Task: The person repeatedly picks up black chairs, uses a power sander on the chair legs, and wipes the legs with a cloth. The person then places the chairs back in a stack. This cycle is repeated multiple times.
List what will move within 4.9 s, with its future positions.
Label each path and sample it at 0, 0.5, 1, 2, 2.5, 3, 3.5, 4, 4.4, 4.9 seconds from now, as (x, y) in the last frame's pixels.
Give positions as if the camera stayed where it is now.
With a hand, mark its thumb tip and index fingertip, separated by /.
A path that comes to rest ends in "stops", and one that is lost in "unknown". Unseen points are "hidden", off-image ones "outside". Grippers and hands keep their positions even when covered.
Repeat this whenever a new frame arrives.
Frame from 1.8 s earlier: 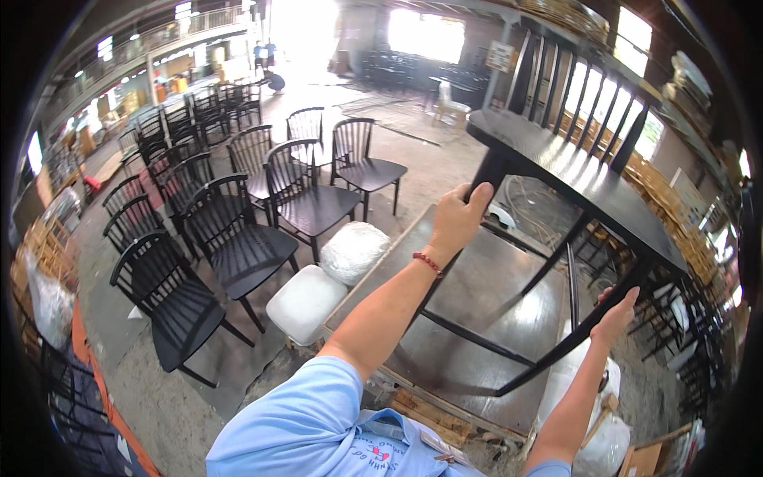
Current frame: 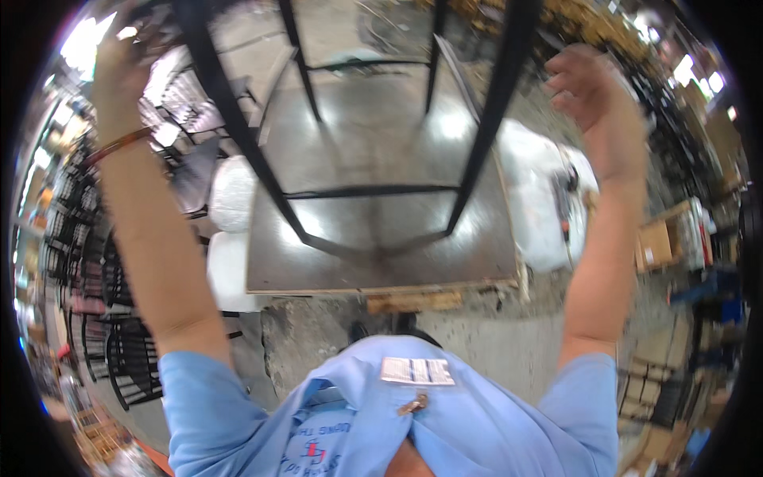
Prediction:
black spindle-back bar chair: (370, 83) (379, 85) (392, 87) (386, 35) (390, 26) stops
right hand: (582, 72)/(556, 73) (494, 315)/(492, 313) (455, 227)/(471, 217) (457, 124)/(461, 126) (456, 117)/(459, 120) (456, 113)/(459, 117) (456, 111)/(459, 115) stops

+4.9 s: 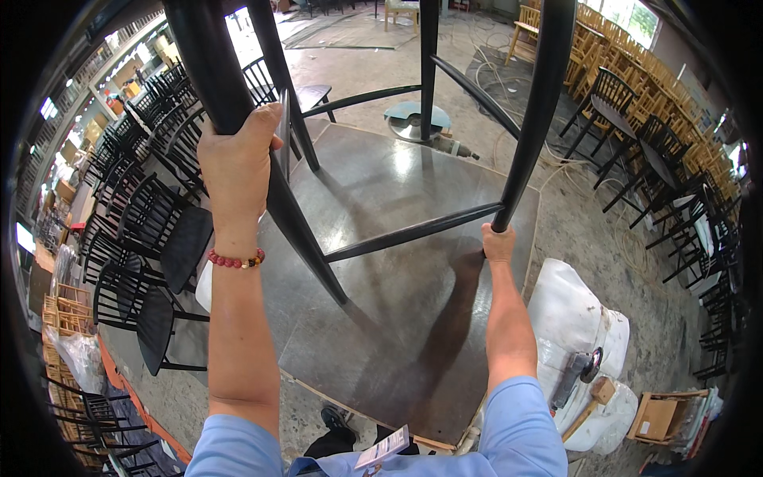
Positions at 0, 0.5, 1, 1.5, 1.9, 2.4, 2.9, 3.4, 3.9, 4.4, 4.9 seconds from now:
black spindle-back bar chair: (376, 110) (381, 94) (405, 59) (390, 74) (376, 48) (387, 23) (335, 100) outside outside outside outside
small dark marking tool: hidden (491, 248) (467, 363) (435, 448) (433, 444) hidden hidden hidden hidden hidden hidden
left hand: (273, 105)/(262, 116) (283, 102)/(270, 111) (167, 191)/(174, 183) unknown
right hand: (486, 222)/(490, 225) (487, 220)/(491, 224) (425, 346)/(432, 349) (419, 448)/(442, 451) (411, 444)/(444, 448) outside/(440, 448) unknown

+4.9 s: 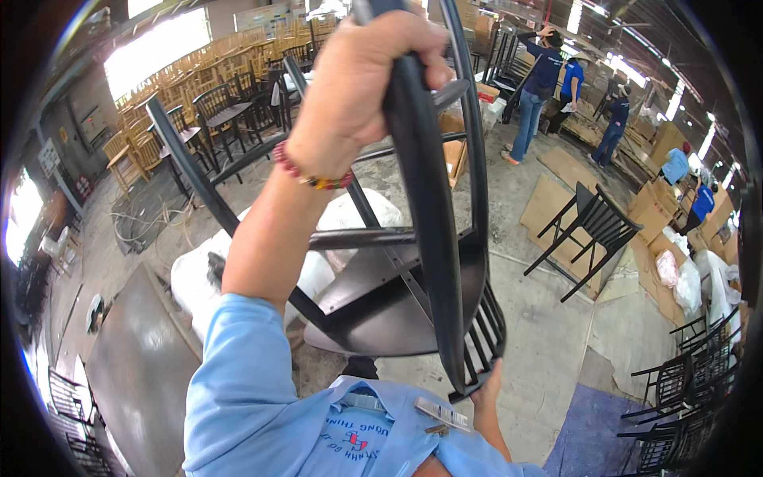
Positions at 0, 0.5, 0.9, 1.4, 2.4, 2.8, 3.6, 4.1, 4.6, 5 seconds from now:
black spindle-back bar chair: (393, 292) (362, 218) (352, 211) (351, 219) (351, 219) (351, 219) (337, 211) (345, 213) stops
grey angle grinder sander: (216, 270) (216, 270) (216, 270) (214, 281) (304, 294) (466, 250) (417, 100) (365, 118) (353, 116) (356, 107)
left hand: (435, 31)/(431, 26) (379, 113)/(377, 110) (358, 200)/(356, 193) (251, 288)/(241, 291) (313, 315)/(305, 305) (454, 290)/(448, 266) (370, 153)/(357, 152) (373, 162)/(359, 153) stops
right hand: (500, 357)/(485, 359) (453, 361)/(451, 372) (464, 306)/(464, 314) (462, 297)/(463, 304) (460, 329)/(457, 334) (462, 249)/(459, 255) (438, 121)/(434, 95) (383, 133)/(389, 113) (371, 131)/(382, 117) (377, 121)/(386, 106)

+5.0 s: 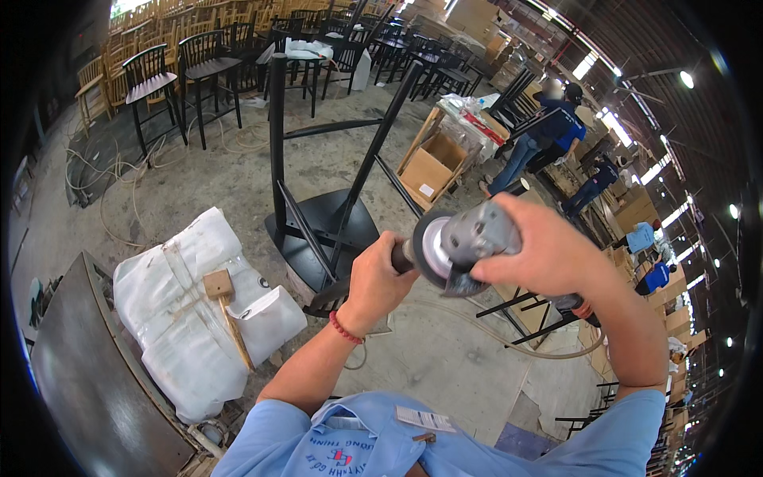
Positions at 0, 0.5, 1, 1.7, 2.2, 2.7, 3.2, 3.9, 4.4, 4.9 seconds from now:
grey angle grinder sander: (472, 242) (467, 234) (488, 230) (536, 187) (561, 194) (547, 179) (548, 195) (546, 185) (547, 176) (546, 184)
left hand: (418, 265)/(404, 246) (419, 260)/(403, 244) (418, 263)/(401, 248) (374, 284)/(357, 269) (497, 222)/(486, 196) (501, 201)/(491, 194) (505, 208)/(497, 196) (508, 211)/(502, 200) stops
right hand: (484, 267)/(486, 223) (481, 259)/(485, 216) (493, 258)/(495, 221) (546, 205)/(542, 179) (565, 210)/(565, 184) (551, 197)/(549, 172) (557, 207)/(551, 179) (557, 194)/(552, 175) stops

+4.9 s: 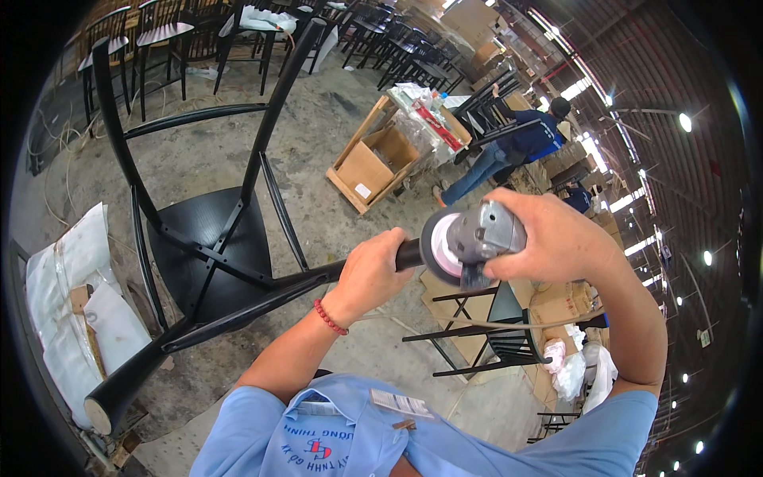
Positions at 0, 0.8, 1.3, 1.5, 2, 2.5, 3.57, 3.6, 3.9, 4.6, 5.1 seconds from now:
black spindle-back bar chair: (212, 256) (224, 253) (242, 255) (241, 259) (243, 253) (227, 262) (232, 277) (231, 280) (220, 263) (240, 234) (240, 234)
grey angle grinder sander: (479, 240) (480, 240) (466, 189) (458, 223) (441, 191) (400, 168) (373, 169) (375, 170) (398, 168) (412, 61) (388, 22)
left hand: (408, 267)/(404, 245) (403, 260)/(395, 240) (395, 249)/(380, 239) (394, 249)/(379, 237) (393, 247)/(379, 235) (379, 243)/(366, 241) (373, 243)/(359, 243) (371, 243)/(356, 241) (367, 240)/(343, 229) (437, 256)/(432, 251) (302, 57)/(284, 49)
right hand: (499, 264)/(492, 215) (482, 274)/(488, 221) (473, 219)/(469, 173) (474, 236)/(463, 196) (458, 214)/(440, 170) (425, 178)/(396, 151) (394, 163)/(350, 169) (396, 163)/(354, 171) (425, 161)/(371, 168) (429, 76)/(399, 51) (393, 29)/(385, 22)

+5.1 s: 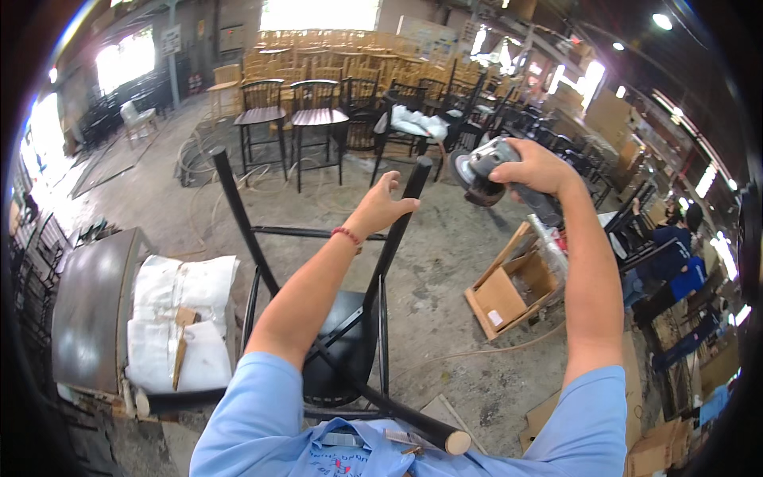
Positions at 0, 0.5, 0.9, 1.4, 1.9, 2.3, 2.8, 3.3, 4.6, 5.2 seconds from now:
black spindle-back bar chair: (337, 340) (299, 321) (300, 319) (296, 316) (301, 312) (298, 309) (297, 311) (285, 335) (254, 326) (262, 330)
grey angle grinder sander: (491, 167) (449, 159) (452, 151) (450, 151) (470, 148) (474, 151) (475, 159) (462, 125) (250, 131) (262, 116)
left hand: (415, 199)/(402, 185) (432, 191)/(426, 186) (432, 189)/(424, 185) (433, 191)/(425, 187) (435, 192)/(428, 188) (435, 193)/(427, 186) (435, 192)/(428, 186) (308, 78)/(303, 74) (258, 168)/(258, 166) (262, 171)/(263, 167)
right hand: (495, 177)/(491, 164) (458, 168)/(461, 158) (459, 157)/(462, 147) (456, 160)/(462, 148) (466, 155)/(474, 142) (468, 160)/(475, 148) (476, 173)/(484, 154) (455, 131)/(457, 118) (247, 135)/(265, 117) (251, 125)/(272, 102)

